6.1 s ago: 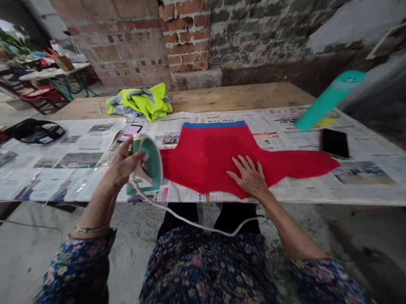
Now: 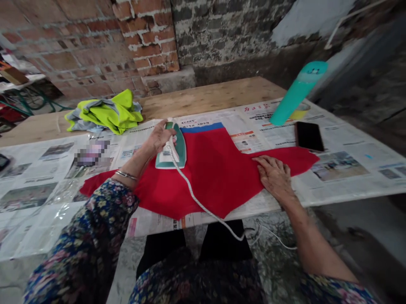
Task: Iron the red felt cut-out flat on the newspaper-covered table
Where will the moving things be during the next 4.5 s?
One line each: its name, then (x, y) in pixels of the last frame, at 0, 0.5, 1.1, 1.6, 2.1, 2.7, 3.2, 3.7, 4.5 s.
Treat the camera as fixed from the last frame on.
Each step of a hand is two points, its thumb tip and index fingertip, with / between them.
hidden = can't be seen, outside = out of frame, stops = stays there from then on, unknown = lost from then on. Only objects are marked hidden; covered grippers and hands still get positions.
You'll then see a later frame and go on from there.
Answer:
white and teal electric iron: (172, 148) (210, 153) (218, 163) (212, 149) (212, 149) (212, 149) hidden hidden (195, 128)
left hand: (178, 131)/(171, 121) (213, 133)/(201, 121) (227, 145)/(220, 131) (181, 131)/(172, 127) (155, 143)/(155, 141) (181, 178)/(175, 165) (180, 183)/(172, 168) (196, 210)/(197, 185) (198, 213)/(199, 187)
right hand: (257, 165)/(249, 159) (257, 166)/(247, 156) (258, 165)/(248, 159) (259, 166)/(252, 160) (260, 167)/(252, 161) (219, 131)/(225, 127) unknown

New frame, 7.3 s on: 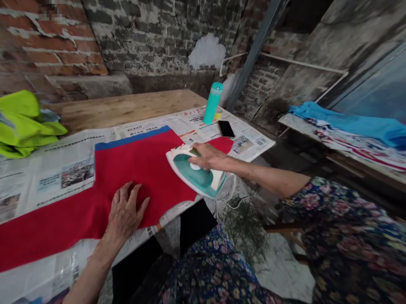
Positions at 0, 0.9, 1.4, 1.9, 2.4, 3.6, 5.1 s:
white and teal electric iron: (197, 170) (200, 169) (186, 142) (135, 157) (154, 144) (140, 185) (181, 144)
left hand: (144, 197)/(141, 185) (143, 198)/(143, 186) (146, 200)/(145, 189) (147, 201)/(146, 189) (155, 201)/(149, 188) (168, 231)/(167, 212) (177, 226)/(181, 209)
right hand: (188, 160)/(189, 156) (191, 157)/(193, 157) (176, 134)/(178, 135) (119, 151)/(122, 148) (144, 135)/(146, 138) (129, 181)/(129, 177) (173, 134)/(178, 137)

